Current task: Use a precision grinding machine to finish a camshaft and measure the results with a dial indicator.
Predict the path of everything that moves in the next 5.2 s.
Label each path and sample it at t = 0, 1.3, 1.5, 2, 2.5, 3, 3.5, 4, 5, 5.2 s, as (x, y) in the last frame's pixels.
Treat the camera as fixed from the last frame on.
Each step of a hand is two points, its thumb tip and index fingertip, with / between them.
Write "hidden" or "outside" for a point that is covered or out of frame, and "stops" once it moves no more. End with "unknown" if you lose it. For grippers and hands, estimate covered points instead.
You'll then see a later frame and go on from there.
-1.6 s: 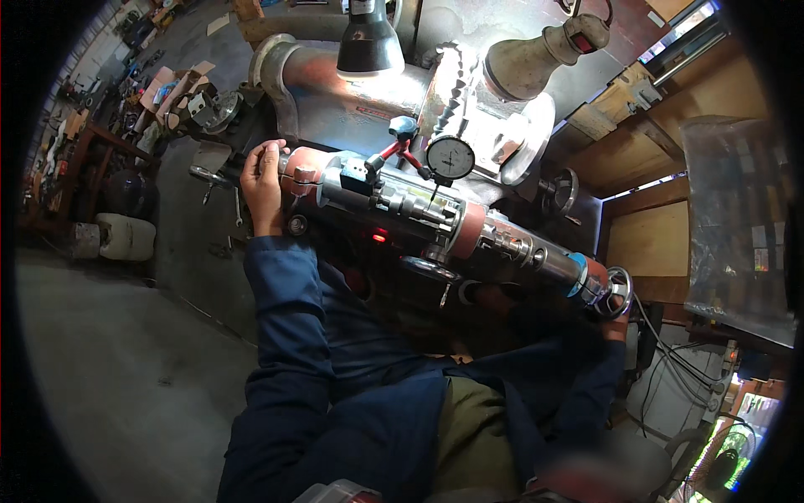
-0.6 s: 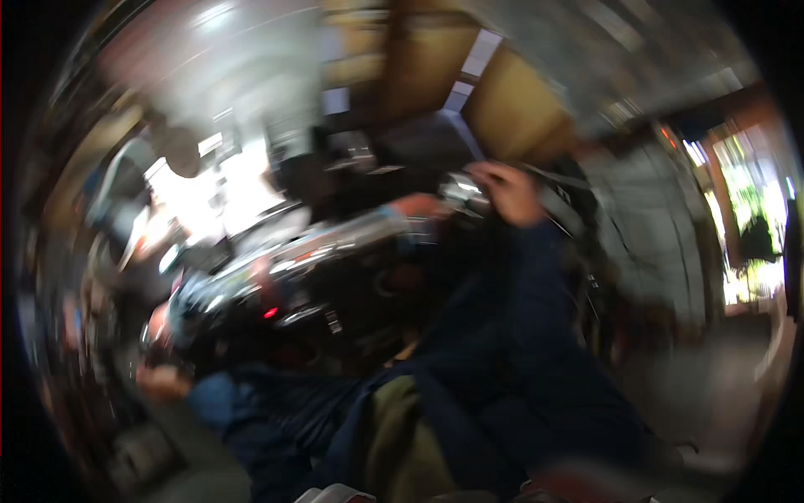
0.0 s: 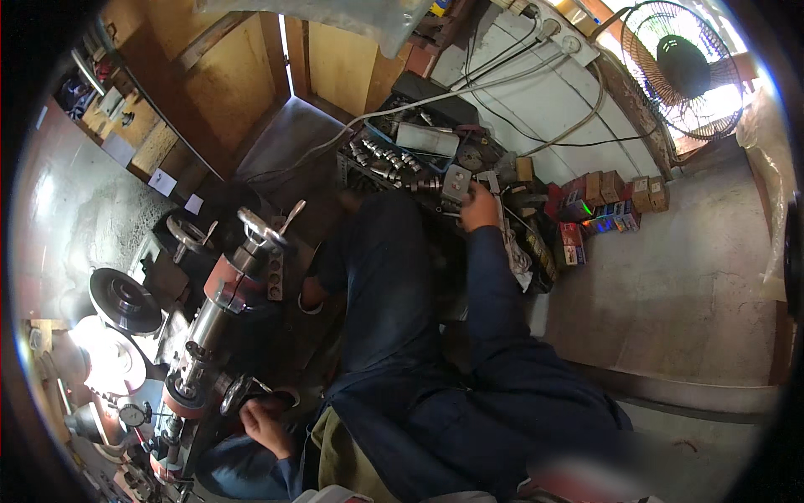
chrome spindle handwheel with crank: (264, 229) (264, 229) (264, 229) (264, 229) (265, 226) (290, 202) (291, 208) (277, 218) (319, 175) (322, 170)
blue and black handheld tool: hidden hidden hidden hidden (188, 464) (197, 455) (199, 446) (196, 441) (202, 450) (201, 451)
left hand: (251, 404)/(258, 403) (306, 396)/(306, 380) (303, 398)/(293, 379) (304, 368)/(294, 344) (188, 459)/(174, 448) (195, 440)/(189, 455) (197, 429)/(189, 444) (193, 422)/(185, 439) (201, 432)/(192, 449) (200, 434)/(192, 450)
right hand: (466, 195)/(472, 183) (538, 230)/(545, 228) (539, 228)/(543, 229) (415, 208)/(420, 186) (272, 228)/(262, 196) (251, 185)/(253, 180) (250, 199)/(254, 206) (254, 209)/(246, 196) (314, 184)/(312, 175) (344, 180)/(349, 172)

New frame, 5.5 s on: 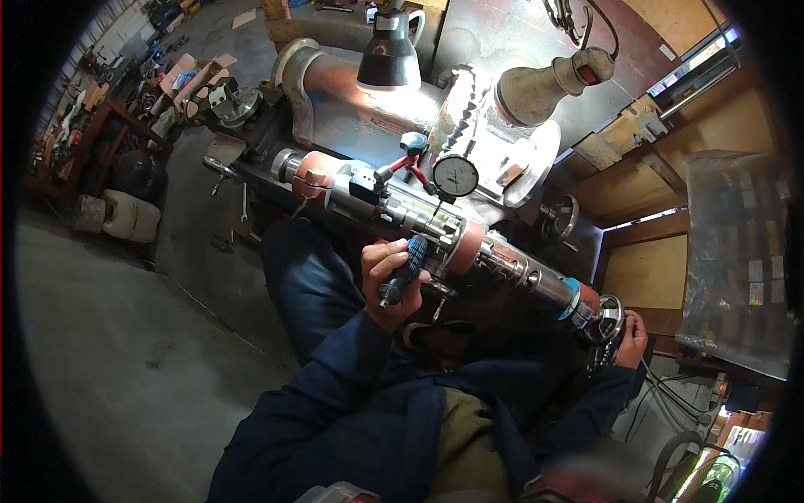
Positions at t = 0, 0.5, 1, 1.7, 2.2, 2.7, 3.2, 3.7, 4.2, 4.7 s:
blue and black handheld tool: (404, 270) (405, 270) (401, 269) (417, 260) (400, 269) (403, 268) (406, 267) (406, 271) (476, 325) hidden
left hand: (431, 271)/(405, 256) (432, 274)/(405, 257) (429, 272)/(402, 255) (440, 263)/(419, 246) (427, 272)/(397, 255) (430, 269)/(403, 255) (432, 269)/(407, 254) (433, 276)/(407, 258) (482, 342)/(491, 311) (495, 362)/(516, 345)
right hand: (628, 317)/(621, 316) (601, 317)/(601, 313) (627, 325)/(618, 324) (620, 335)/(613, 336) (628, 319)/(621, 316) (600, 320)/(597, 319) (626, 309)/(619, 308) (604, 339)/(601, 333) (590, 333)/(593, 328) (590, 405)/(599, 417)

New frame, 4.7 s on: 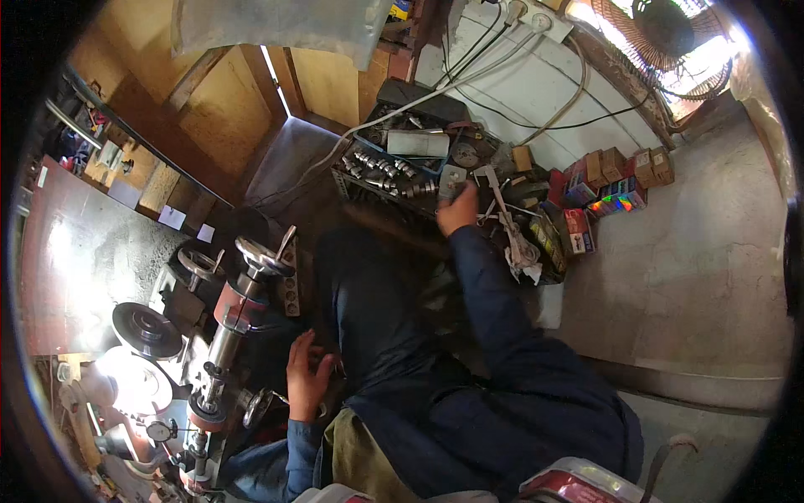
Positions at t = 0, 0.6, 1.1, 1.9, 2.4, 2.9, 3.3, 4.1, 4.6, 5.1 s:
silver hex key: hidden hidden hidden hidden hidden hidden hidden (272, 418) (288, 428) (297, 415)
black hex key: hidden hidden hidden (321, 259) (334, 305) (330, 294) (290, 354) (295, 326) (299, 310) (305, 298)
left hand: (329, 360)/(314, 334) (305, 377)/(291, 360) (315, 370)/(306, 361) (322, 416)/(322, 412) (359, 418)/(358, 406) (348, 389)/(345, 387) (313, 398)/(304, 387) (282, 419)/(286, 417) (295, 433)/(293, 433) (353, 419)/(347, 415)
right hand: (443, 196)/(466, 180) (439, 160)/(442, 161) (451, 156)/(455, 152) (324, 273)/(320, 274) (328, 307)/(326, 309) (325, 300)/(323, 300) (309, 360)/(303, 358) (365, 352)/(358, 343) (304, 325)/(304, 315) (301, 310)/(303, 300)

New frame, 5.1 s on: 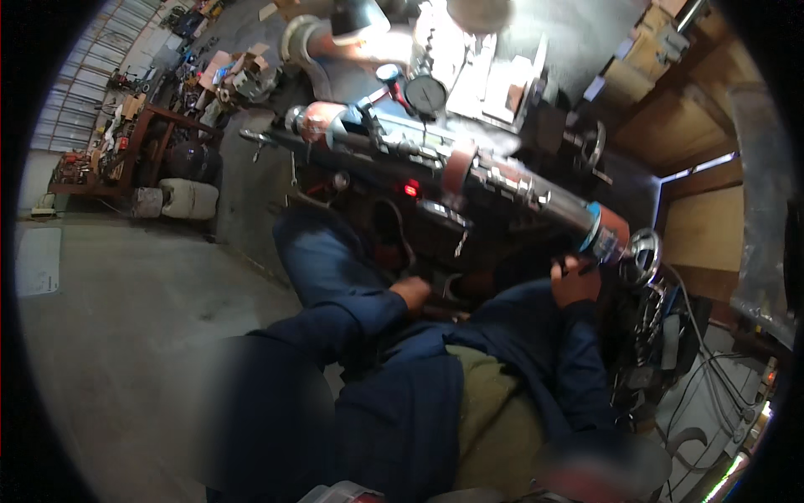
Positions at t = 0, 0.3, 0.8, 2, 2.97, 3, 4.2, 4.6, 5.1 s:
silver hex key: (430, 255) (442, 262) (460, 273) (381, 130) (440, 136) (441, 134) (440, 153) stops
black hex key: (568, 267) (579, 269) (583, 277) hidden hidden hidden hidden hidden hidden
left hand: (420, 307)/(422, 299) (436, 291)/(436, 289) (446, 287)/(446, 277) (404, 129)/(383, 124) (434, 145)/(430, 140) (434, 146)/(433, 140) (432, 144)/(436, 140) (443, 151)/(440, 142) (437, 144)/(438, 137)
right hand: (556, 264)/(562, 262) (567, 272)/(574, 268) (581, 276)/(585, 274) (646, 267)/(663, 265) (642, 273)/(654, 280) (643, 273)/(654, 280) (644, 268)/(655, 275) (676, 217)/(688, 208) (655, 203)/(664, 198)

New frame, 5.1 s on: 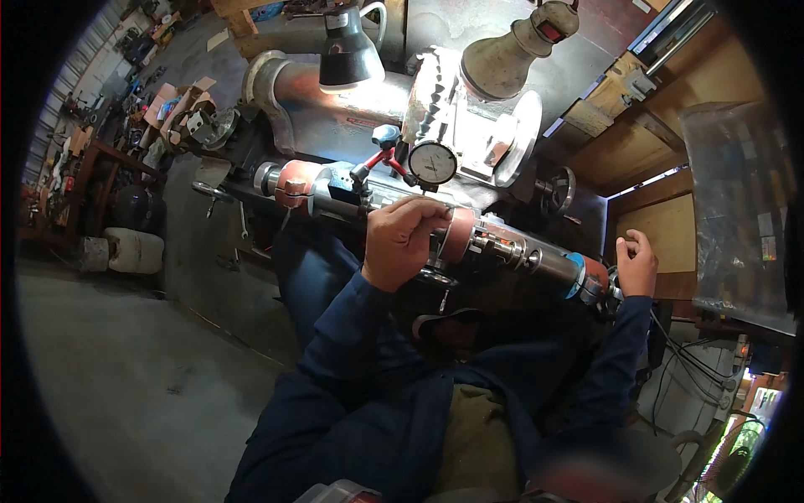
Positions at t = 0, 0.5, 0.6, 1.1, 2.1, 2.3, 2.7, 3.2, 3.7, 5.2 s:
silver hex key: (443, 221) (446, 225) (429, 243) (385, 200) (419, 220) (416, 221) (417, 217) (424, 216) (435, 231) (447, 237)
left hand: (438, 215)/(442, 209) (440, 220)/(441, 217) (438, 228)/(435, 227) (422, 210)/(405, 206) (441, 219)/(441, 210) (437, 218)/(433, 213) (430, 214)/(436, 211) (427, 217)/(435, 214) (431, 218)/(441, 215) (436, 218)/(443, 210)
right hand: (623, 239)/(630, 233) (625, 241)/(630, 240) (626, 247)/(631, 247) (617, 308)/(620, 306) (610, 311)/(607, 297) (608, 313)/(606, 298) (600, 308)/(612, 303) (601, 310)/(604, 303) (602, 309)/(608, 303) (640, 292)/(641, 280)

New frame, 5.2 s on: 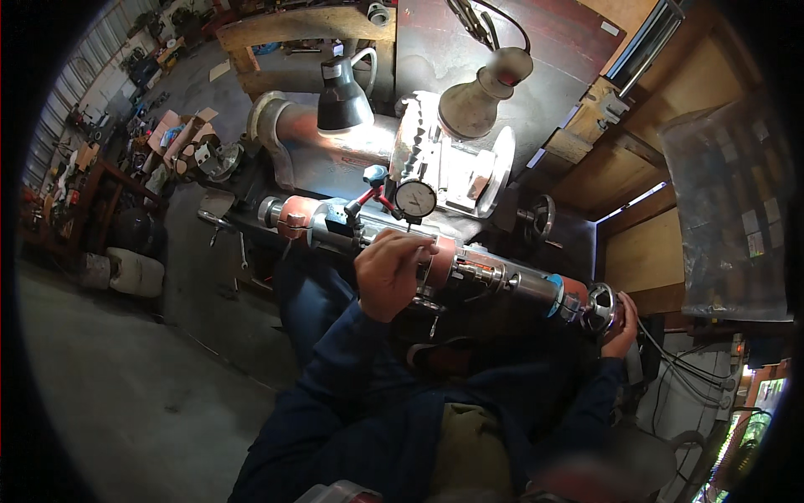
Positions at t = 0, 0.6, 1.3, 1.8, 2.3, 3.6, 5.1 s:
silver hex key: (428, 263) (386, 253) (377, 251) (360, 240) (361, 236) (415, 232) (334, 246)
left hand: (418, 246)/(424, 239) (369, 264)/(360, 248) (359, 252)/(352, 230) (351, 253)/(351, 235) (354, 247)/(359, 235) (427, 228)/(420, 220) (335, 255)/(336, 240)
right hand: (624, 306)/(625, 295) (596, 329)/(596, 325) (618, 288)/(612, 287) (595, 311)/(593, 308) (610, 329)/(607, 328) (592, 328)/(591, 322) (619, 291)/(614, 292)

